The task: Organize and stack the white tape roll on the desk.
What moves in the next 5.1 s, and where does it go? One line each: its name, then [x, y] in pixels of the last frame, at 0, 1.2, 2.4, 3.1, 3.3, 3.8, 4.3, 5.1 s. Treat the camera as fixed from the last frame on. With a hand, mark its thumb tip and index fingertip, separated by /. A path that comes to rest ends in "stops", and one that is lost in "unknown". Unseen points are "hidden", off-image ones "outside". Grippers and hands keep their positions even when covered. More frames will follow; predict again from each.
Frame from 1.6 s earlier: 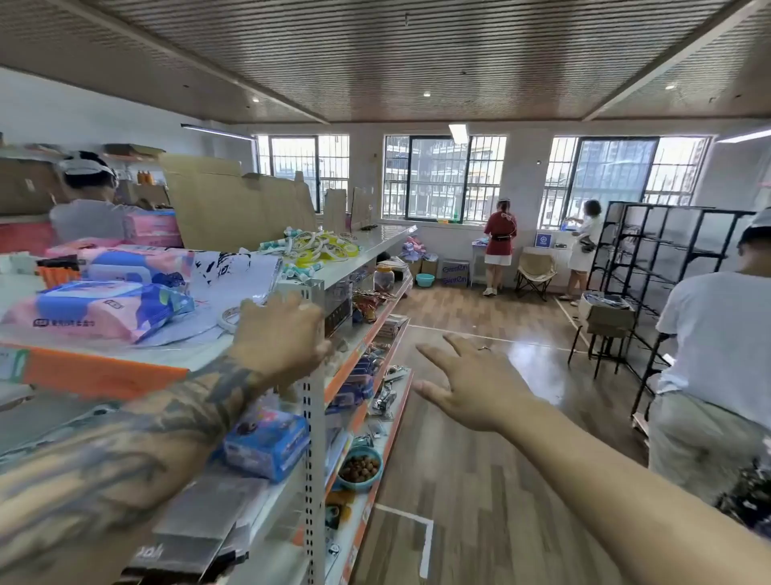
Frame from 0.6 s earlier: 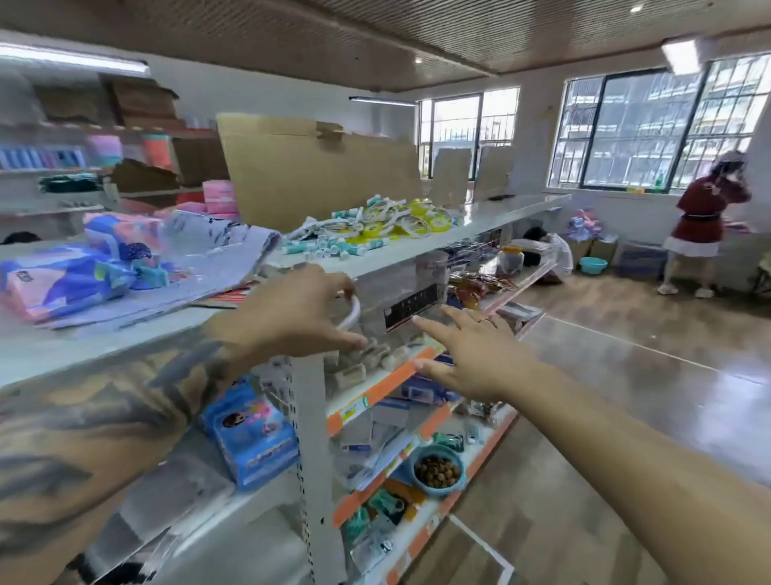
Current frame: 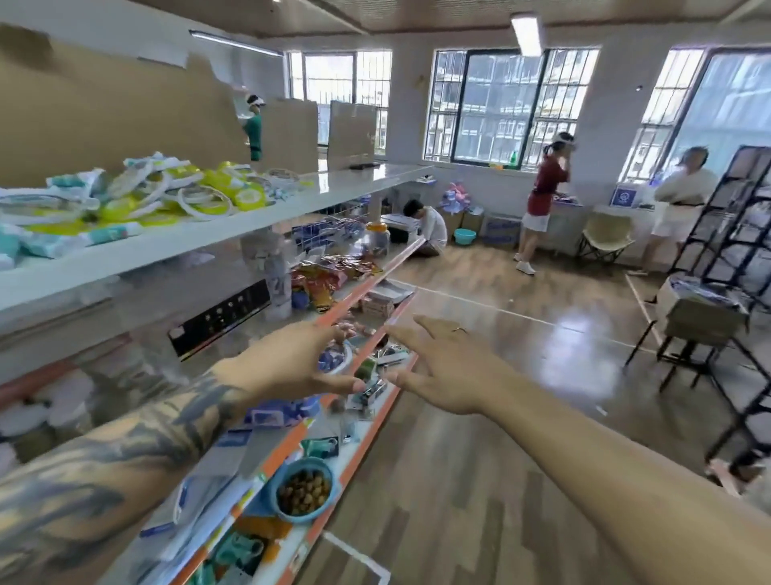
white tape roll: [336, 358] [429, 215] [353, 170] [346, 170] stops
small yellow tape roll: hidden [292, 188] [292, 188] [292, 188] [292, 188] [292, 188] [297, 188] [319, 174]
left hand: [366, 386]/[351, 337] [438, 227]/[434, 195] [361, 165]/[339, 175] [354, 172]/[337, 174] [355, 172]/[338, 173] [349, 169]/[333, 171] [315, 185]/[296, 178] [330, 177]/[319, 156]
right hand: [387, 370]/[386, 319] [434, 218]/[432, 221] [357, 172]/[358, 174] [352, 169]/[343, 167] [352, 169]/[343, 167] [357, 165]/[346, 163] [328, 173]/[316, 172] [331, 172]/[328, 174]

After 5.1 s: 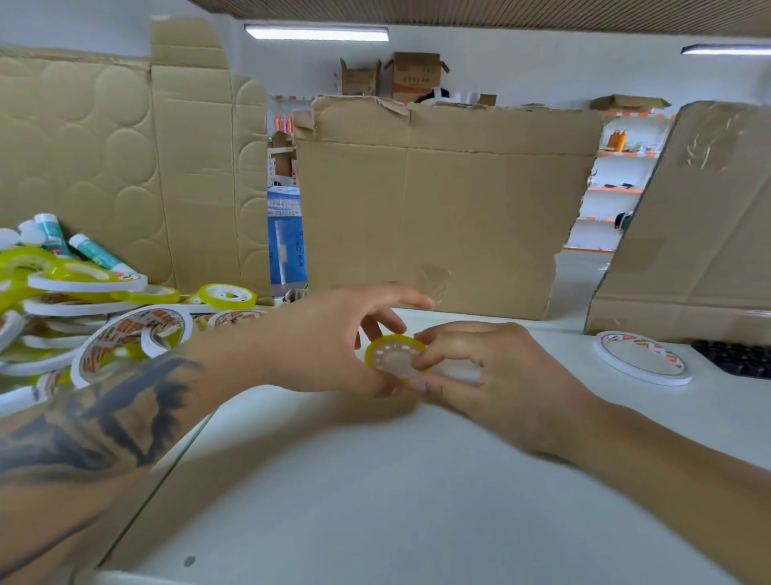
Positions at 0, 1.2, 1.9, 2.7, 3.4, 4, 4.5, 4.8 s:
small yellow tape roll: [395, 356] [477, 339] [484, 333] [484, 333] [484, 333] [484, 333] [475, 332] [473, 332]
white tape roll: [235, 320] [285, 330] [405, 320] [561, 364] [556, 346] stops
left hand: [407, 388]/[436, 301] [288, 341]/[309, 320] [397, 348]/[415, 330] [478, 411]/[472, 350] [476, 414]/[470, 357] [473, 413]/[468, 357] [467, 408]/[463, 357] [438, 381]/[426, 334]
right hand: [412, 377]/[412, 375] [453, 339]/[454, 331] [431, 345]/[427, 315] [582, 391]/[592, 375] [578, 370]/[584, 351] [499, 355]/[487, 326] [481, 355]/[466, 330] [479, 346]/[460, 318]

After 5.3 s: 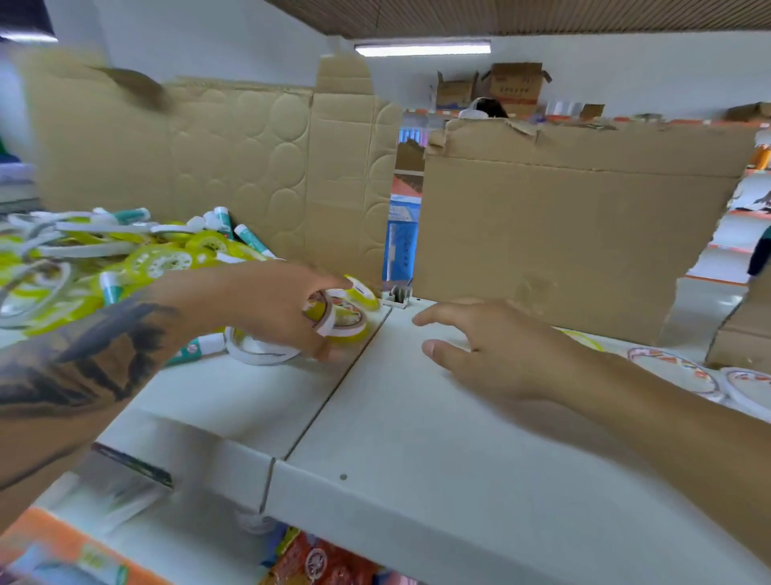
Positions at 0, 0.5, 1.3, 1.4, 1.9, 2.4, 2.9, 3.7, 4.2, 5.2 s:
white tape roll: [334, 314] [352, 318] [594, 333] [642, 341] outside outside outside outside stops
white tape roll: [261, 346] [261, 346] [261, 346] [261, 346] [261, 346] [261, 346] [261, 346] [496, 339] [583, 355] [689, 365]
left hand: [340, 358]/[352, 297] [362, 369]/[379, 291] [592, 393]/[614, 267] [643, 400]/[656, 274] [683, 452]/[661, 401] [686, 455]/[665, 399] [505, 384]/[497, 321] [501, 381]/[555, 301] [582, 405]/[598, 291] [530, 390]/[501, 358]
right hand: [425, 335]/[410, 316] [409, 331]/[402, 306] [609, 362]/[593, 331] [662, 377]/[644, 349] outside outside [639, 396]/[624, 366] [525, 373]/[516, 324] [600, 392]/[588, 368] [678, 367]/[675, 354]

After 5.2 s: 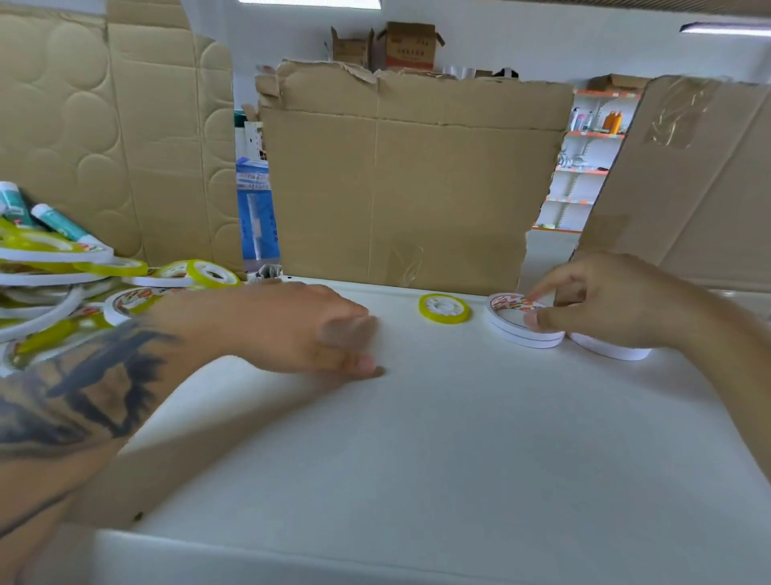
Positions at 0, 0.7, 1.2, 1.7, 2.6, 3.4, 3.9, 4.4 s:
white tape roll: [139, 305] [188, 309] [362, 302] [419, 293] [521, 307] [528, 308] stops
small yellow tape roll: hidden hidden hidden [184, 321] [184, 321] [203, 318] [316, 344] [371, 343]
left hand: [383, 363]/[369, 331] [198, 334]/[188, 311] [353, 351]/[341, 330] [400, 343]/[414, 302] [422, 368]/[414, 333] [220, 329]/[187, 329] [330, 353]/[312, 349] [370, 358]/[380, 333]
right hand: [523, 317]/[522, 305] [366, 397]/[353, 343] [386, 343]/[378, 265] [440, 336]/[447, 315] [536, 335]/[542, 329] [372, 385]/[362, 353] [376, 371]/[369, 338] [386, 363]/[389, 356]

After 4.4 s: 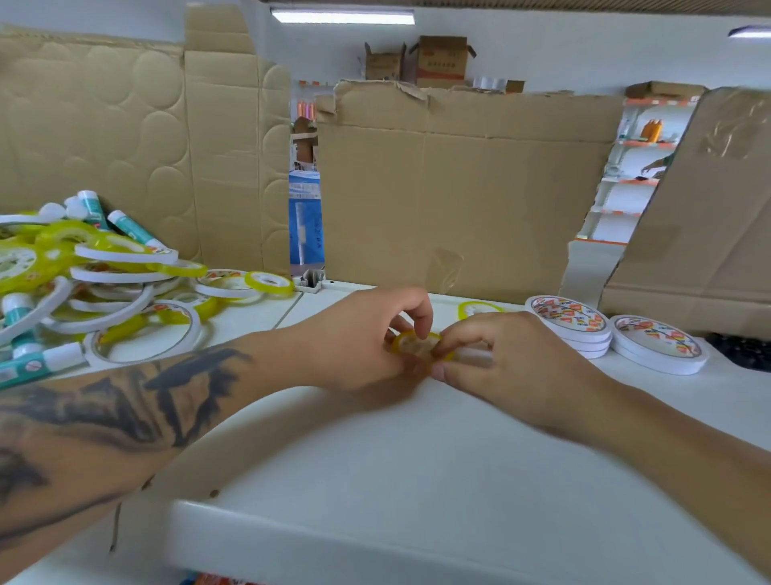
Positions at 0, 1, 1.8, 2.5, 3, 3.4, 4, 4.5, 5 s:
small yellow tape roll: [417, 346] [429, 308] stops
white tape roll: [142, 334] [142, 334] [172, 327] [388, 364] [653, 319] [667, 331] [660, 336] stops
left hand: [414, 361]/[425, 337] [364, 371]/[373, 335] [181, 354]/[156, 341] [396, 389]/[383, 385] [558, 408]/[542, 360] [571, 440]/[563, 394] [495, 431]/[470, 391] [174, 304]/[176, 280] [133, 279]/[128, 250]
right hand: [431, 366]/[433, 360] [433, 320]/[443, 293] [299, 379]/[298, 363] [415, 390]/[415, 354] [675, 354]/[672, 330] [679, 353]/[690, 349] [614, 354]/[605, 330] [264, 337]/[266, 312] [143, 283]/[164, 277]

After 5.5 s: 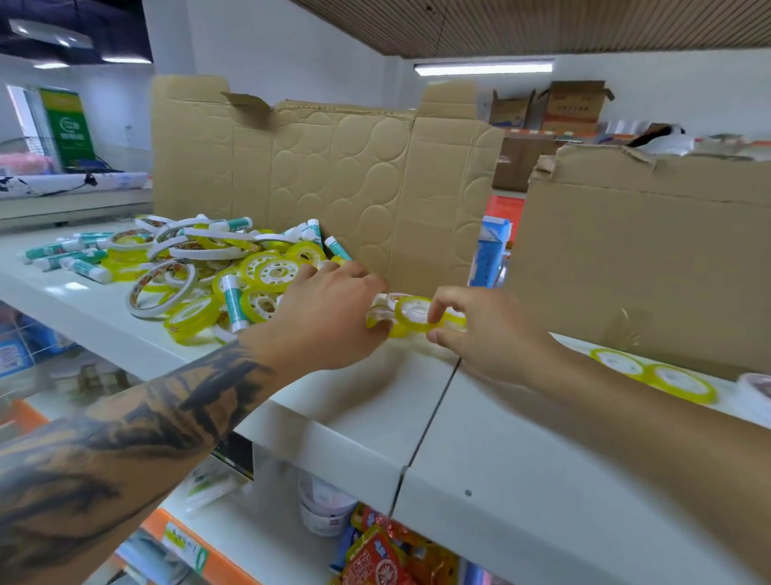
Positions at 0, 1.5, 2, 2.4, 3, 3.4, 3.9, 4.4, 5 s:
small yellow tape roll: [417, 312] [678, 371] [660, 372] [662, 375] [681, 374] [683, 375] [672, 370] stops
small yellow tape roll: [449, 312] [449, 312] [449, 312] [451, 312] [455, 311] [490, 291] [640, 340] [633, 339] [621, 357]
left hand: [391, 319]/[385, 289] [650, 442]/[625, 407] [601, 410]/[544, 395] [510, 325]/[492, 308] [475, 322]/[458, 302] [511, 308]/[497, 288] [659, 374]/[657, 315] [591, 392]/[561, 339] [585, 392]/[541, 362]
right hand: [427, 332]/[432, 322] [704, 378]/[704, 376] [662, 370]/[655, 355] [660, 379]/[680, 378] [687, 383]/[703, 380] [674, 380]/[692, 373] [655, 374]/[653, 348] [648, 357]/[654, 353] [641, 366]/[635, 355]

